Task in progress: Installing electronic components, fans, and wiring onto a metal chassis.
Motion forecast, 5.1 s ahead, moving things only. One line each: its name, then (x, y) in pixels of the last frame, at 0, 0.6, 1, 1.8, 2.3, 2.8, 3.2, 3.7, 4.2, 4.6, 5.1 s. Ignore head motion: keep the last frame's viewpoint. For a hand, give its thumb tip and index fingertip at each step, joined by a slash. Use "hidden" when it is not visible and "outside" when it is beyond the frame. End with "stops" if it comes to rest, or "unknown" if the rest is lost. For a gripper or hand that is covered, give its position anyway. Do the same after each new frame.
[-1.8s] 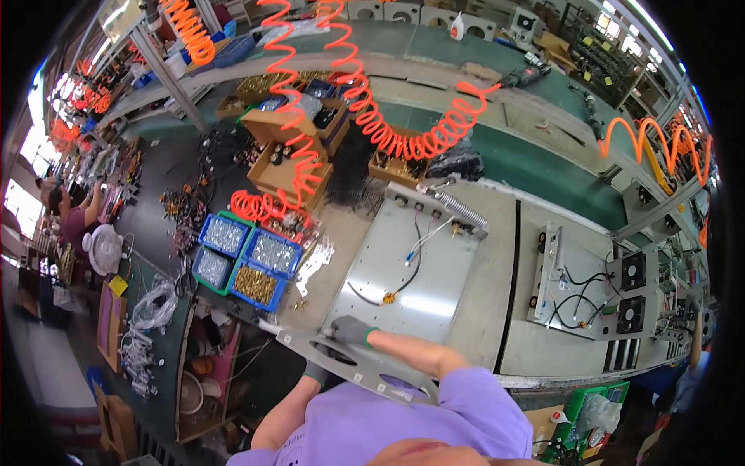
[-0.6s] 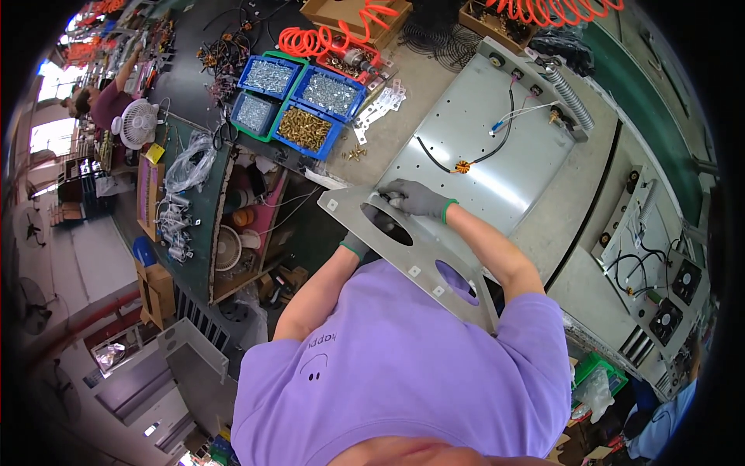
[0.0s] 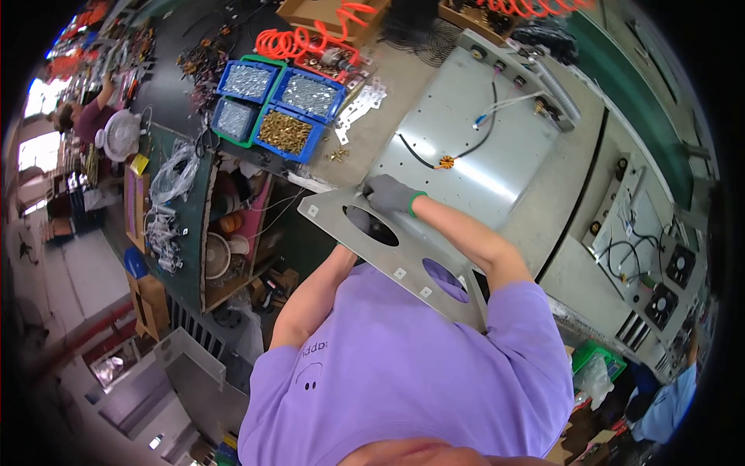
grey metal chassis with two round fan openings: (435, 184) (407, 167) (410, 155) (420, 179) (427, 183) (429, 183) (428, 183) (428, 183) (429, 182) (421, 181) (423, 182)
small white glue bottle with red label: (567, 359) (567, 359) (562, 350) (523, 241) (405, 207) (392, 203) (393, 201) (391, 203) (408, 204) (561, 257) (564, 355)
left hand: (363, 193)/(377, 194) (373, 193)/(388, 200) (409, 177)/(425, 185) (360, 196)/(373, 193) (363, 209)/(354, 202) (325, 226)/(318, 222) (329, 231)/(324, 221) (329, 231)/(325, 220) (332, 229)/(329, 219) (359, 233)/(365, 229) (376, 246)/(380, 236)
right hand: (368, 199)/(362, 193) (525, 290)/(532, 286) (555, 347)/(552, 354) (511, 237)/(517, 223) (405, 206)/(404, 193) (401, 209)/(393, 196) (403, 208)/(394, 195) (401, 206)/(390, 195) (416, 205)/(409, 192) (539, 256)/(543, 248) (554, 349)/(552, 353)

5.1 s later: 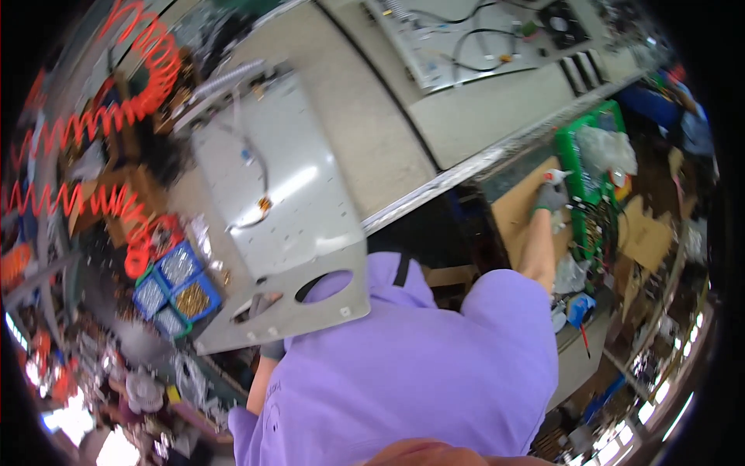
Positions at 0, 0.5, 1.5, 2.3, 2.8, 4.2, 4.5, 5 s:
grey metal chassis with two round fan openings: (282, 224) (288, 222) (276, 207) stops
black rubber foot: hidden hidden hidden hidden (402, 258) (320, 246) stops
left hand: (287, 305)/(281, 297) (289, 298)/(284, 289) (266, 302)/(268, 300) (286, 306)/(288, 303) (275, 303)/(278, 302) (236, 286)/(240, 285) (238, 284)/(242, 283) (180, 291)/(188, 280)
right hand: (550, 177)/(554, 180) (548, 182)/(552, 181) (452, 244)/(452, 239) (502, 208)/(513, 201) (404, 255)/(408, 245) (324, 243)/(329, 237) stops

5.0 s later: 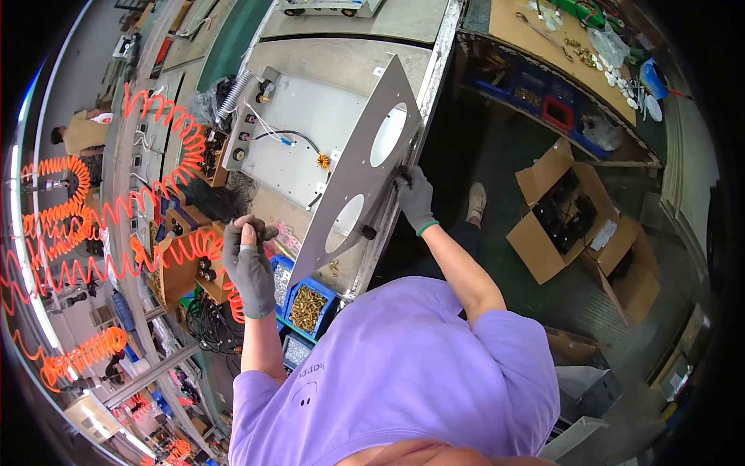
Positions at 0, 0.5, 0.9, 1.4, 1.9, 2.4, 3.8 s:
grey metal chassis with two round fan openings: (332, 161) (333, 159) (334, 157) (332, 157) (333, 157) (332, 159) (348, 159)
left hand: (246, 228)/(255, 219) (330, 219)/(312, 184) (334, 219)/(315, 184) (333, 218)/(316, 187) (333, 220)/(317, 190) (331, 215)/(316, 188) (359, 243)/(334, 197)

